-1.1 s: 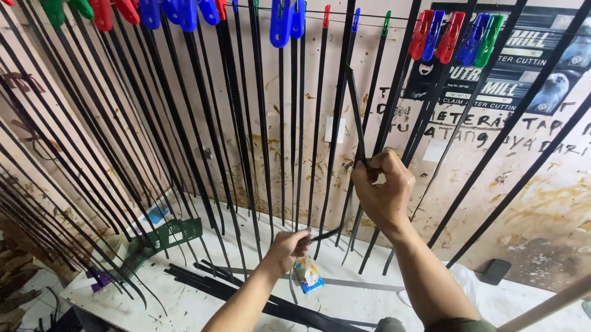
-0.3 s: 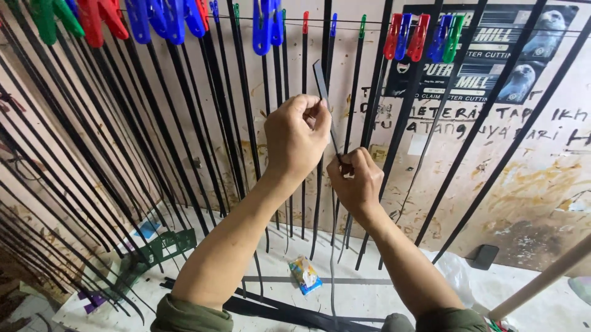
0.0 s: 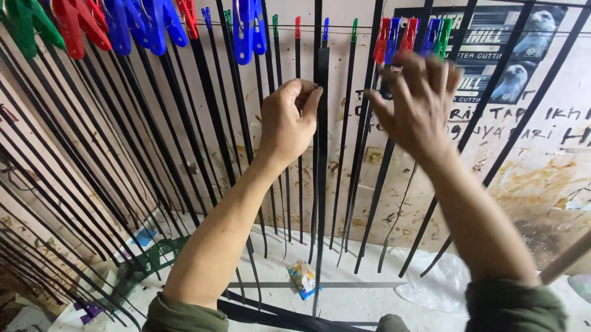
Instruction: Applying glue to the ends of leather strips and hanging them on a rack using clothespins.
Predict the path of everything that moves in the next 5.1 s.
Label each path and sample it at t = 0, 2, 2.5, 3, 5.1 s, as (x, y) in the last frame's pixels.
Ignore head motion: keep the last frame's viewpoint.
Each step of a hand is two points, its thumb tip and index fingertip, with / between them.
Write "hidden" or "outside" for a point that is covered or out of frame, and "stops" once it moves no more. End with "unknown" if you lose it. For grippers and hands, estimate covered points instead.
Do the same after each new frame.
long black leather strip: (320, 184) (310, 174) (312, 175) (313, 170) (277, 164)
red plastic clothespin: (381, 41) hidden hidden (312, 22) hidden
left hand: (320, 92)/(320, 96) (304, 76)/(307, 81) (306, 75)/(309, 76) (303, 101)/(298, 95) (265, 169)/(267, 161)

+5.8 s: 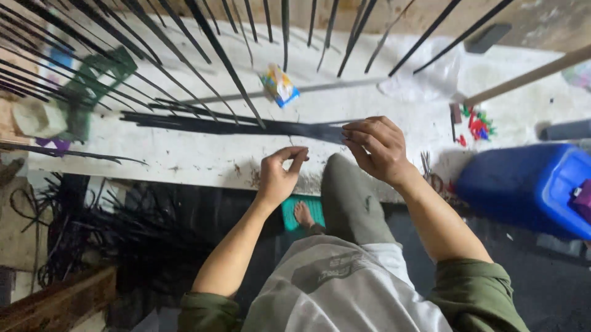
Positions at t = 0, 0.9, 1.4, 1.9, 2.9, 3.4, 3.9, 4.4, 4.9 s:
long black leather strip: hidden (300, 136) (294, 135) (322, 158) (421, 193) (490, 221) (569, 230) (578, 226) (573, 218)
left hand: (307, 152)/(309, 152) (335, 180)/(334, 185) (355, 186)/(354, 187) (384, 172)/(386, 162) (476, 186)/(476, 184) (534, 205)/(537, 202) outside outside outside
right hand: (344, 135)/(346, 137) (349, 153)/(349, 149) (345, 152)/(345, 147) (389, 172)/(390, 168) (485, 195)/(487, 194) (537, 211)/(540, 212) outside outside outside

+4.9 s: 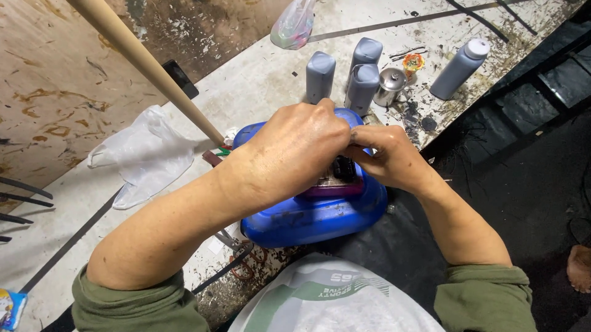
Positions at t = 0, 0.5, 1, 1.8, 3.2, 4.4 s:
long black leather strip: (220, 273) (219, 272) (222, 268) (227, 262) (225, 255) (233, 228)
left hand: (316, 134)/(329, 142) (324, 133)/(332, 147) (317, 138)/(328, 145) (306, 160)/(305, 158) (332, 155)/(336, 154) (334, 155)/(334, 156)
right hand: (341, 149)/(338, 151) (344, 150)/(348, 156) (343, 147)/(342, 151) (343, 151)/(347, 152) (376, 153)/(378, 148) (400, 152)/(405, 152)

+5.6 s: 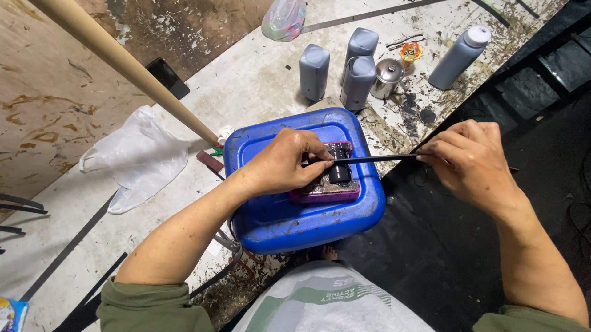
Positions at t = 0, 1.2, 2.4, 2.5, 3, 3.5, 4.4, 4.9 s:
long black leather strip: (231, 226) (232, 228) (231, 227) (232, 228) (360, 159) (340, 163) (370, 158) (342, 162)
right hand: (421, 156)/(424, 155) (415, 152)/(424, 156) (395, 154)/(401, 153) (406, 154)/(413, 155) (414, 172)/(418, 162) (345, 158)/(353, 159) (416, 171)/(423, 163) (347, 156)/(354, 158)

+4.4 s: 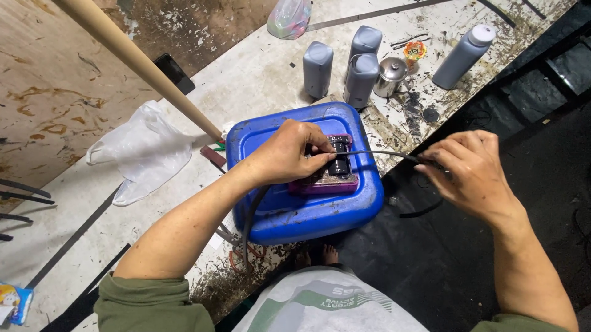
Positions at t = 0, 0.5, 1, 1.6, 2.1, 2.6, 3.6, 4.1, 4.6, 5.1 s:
long black leather strip: (369, 152) (341, 155) (370, 154) (371, 154) (346, 156) (406, 157) (347, 157) (378, 156) (416, 198) (428, 194)
left hand: (331, 156)/(332, 157) (331, 159)/(335, 154) (329, 157)/(333, 154) (328, 157)/(331, 155) (329, 157)/(332, 156) (331, 157)/(331, 158) (330, 160)/(334, 156) (329, 159)/(331, 157) (328, 157)/(328, 161) (336, 145)/(340, 153)
right hand: (415, 166)/(422, 157) (346, 149)/(353, 151) (398, 151)/(403, 151) (390, 164)/(397, 150) (354, 150)/(358, 151) (416, 155)/(423, 157) (350, 152)/(356, 155) (392, 153)/(397, 156) (406, 145)/(415, 156) (430, 141)/(437, 152)

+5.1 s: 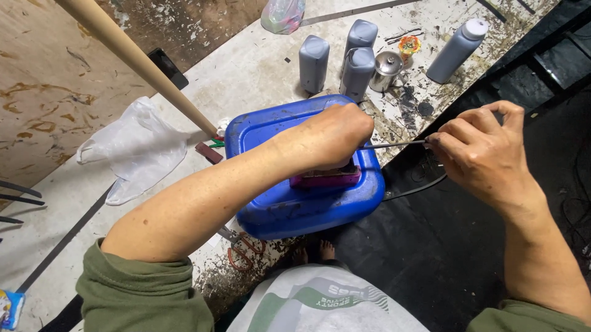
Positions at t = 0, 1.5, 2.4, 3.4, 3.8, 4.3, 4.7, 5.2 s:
long black leather strip: (429, 184) (428, 175) (477, 212) outside outside outside outside outside
left hand: (337, 137)/(341, 145) (355, 144)/(357, 148) (339, 167)/(324, 172) outside outside outside outside outside
right hand: (430, 132)/(438, 143) (442, 84)/(450, 128) (471, 153)/(485, 139) outside outside outside outside outside

